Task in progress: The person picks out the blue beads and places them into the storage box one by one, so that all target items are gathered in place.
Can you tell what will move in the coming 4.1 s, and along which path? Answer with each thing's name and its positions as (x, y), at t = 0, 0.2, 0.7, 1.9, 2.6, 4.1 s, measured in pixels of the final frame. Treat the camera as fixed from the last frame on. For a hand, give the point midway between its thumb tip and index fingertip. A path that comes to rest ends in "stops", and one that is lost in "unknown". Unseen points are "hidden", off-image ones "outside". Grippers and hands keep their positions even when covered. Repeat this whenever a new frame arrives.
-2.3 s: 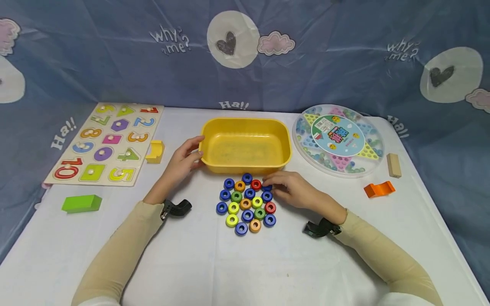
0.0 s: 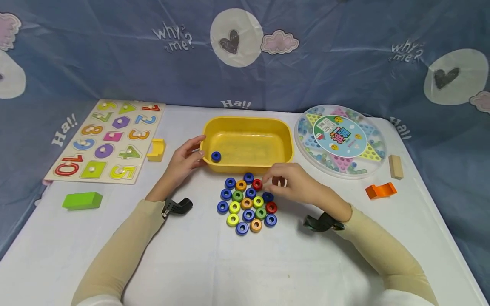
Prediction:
blue ring bead: (268, 196) (268, 196) (268, 196) (226, 147) stops
right hand: (259, 186) (264, 198) (266, 198) (221, 148) (219, 146) (265, 220)

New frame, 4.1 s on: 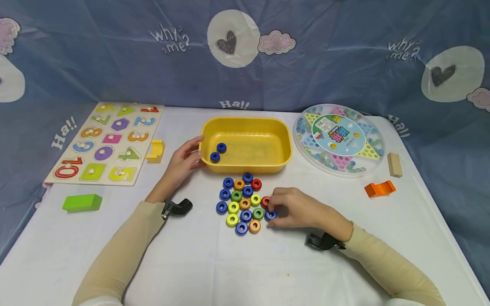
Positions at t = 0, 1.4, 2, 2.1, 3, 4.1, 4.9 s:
blue ring bead: (271, 215) (235, 152) (227, 156) stops
blue ring bead: (246, 216) (246, 216) (246, 216) (246, 216) (246, 216) (243, 216) (248, 200)
right hand: (264, 219) (232, 154) (223, 157) (223, 157) (239, 181) (241, 220) (246, 204)

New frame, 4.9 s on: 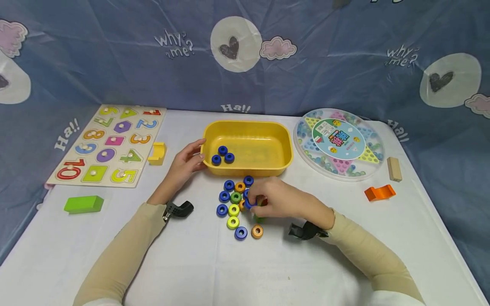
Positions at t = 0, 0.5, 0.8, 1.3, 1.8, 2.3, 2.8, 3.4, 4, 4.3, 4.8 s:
blue ring bead: (250, 202) (244, 148) (238, 147) (235, 150) stops
blue ring bead: (240, 233) (240, 233) (240, 233) (240, 233) (240, 233) (240, 233) (241, 233) (240, 233) (247, 159) (241, 159) (239, 159)
right hand: (247, 206) (238, 150) (232, 147) (231, 149) (224, 162) (235, 229) (236, 238) (237, 238) (242, 163) (237, 160) (234, 161)

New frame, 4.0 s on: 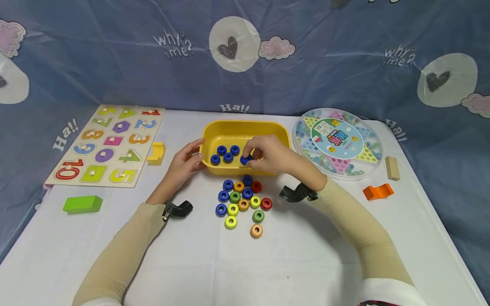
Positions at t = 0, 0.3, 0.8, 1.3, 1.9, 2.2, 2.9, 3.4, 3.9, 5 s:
blue ring bead: (221, 210) (221, 210) (221, 210) (221, 210) (221, 210) (221, 210) (220, 200) (243, 145) (247, 150) (245, 152)
right hand: (241, 163) (236, 159) (233, 161) (228, 158) (214, 209) (214, 214) (215, 203) (237, 149) (241, 153) (221, 175)

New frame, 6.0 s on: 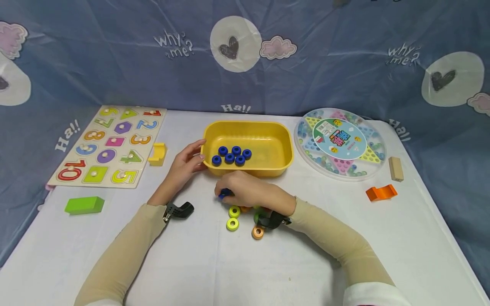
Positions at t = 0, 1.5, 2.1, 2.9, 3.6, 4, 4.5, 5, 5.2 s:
blue ring bead: (224, 194) (252, 159) stops
blue ring bead: (248, 195) (248, 195) (248, 196) (246, 194) (257, 150) stops
right hand: (214, 196) (246, 158) (243, 196) (242, 195) (252, 151) (251, 152) (244, 158) (243, 187) (245, 187)

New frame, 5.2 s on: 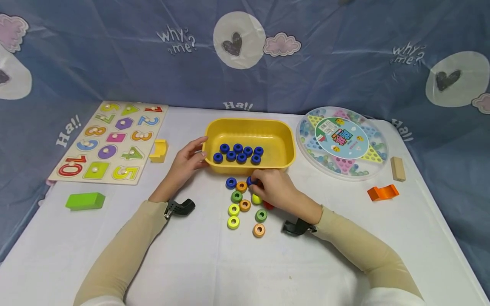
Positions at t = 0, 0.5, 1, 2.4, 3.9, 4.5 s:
blue ring bead: (250, 181) (246, 176) (262, 140) (259, 144) stops
blue ring bead: (230, 183) (230, 183) (230, 183) (230, 183) (227, 186) (196, 210)
right hand: (246, 185) (244, 180) (257, 142) (249, 143) (224, 189) (189, 223)

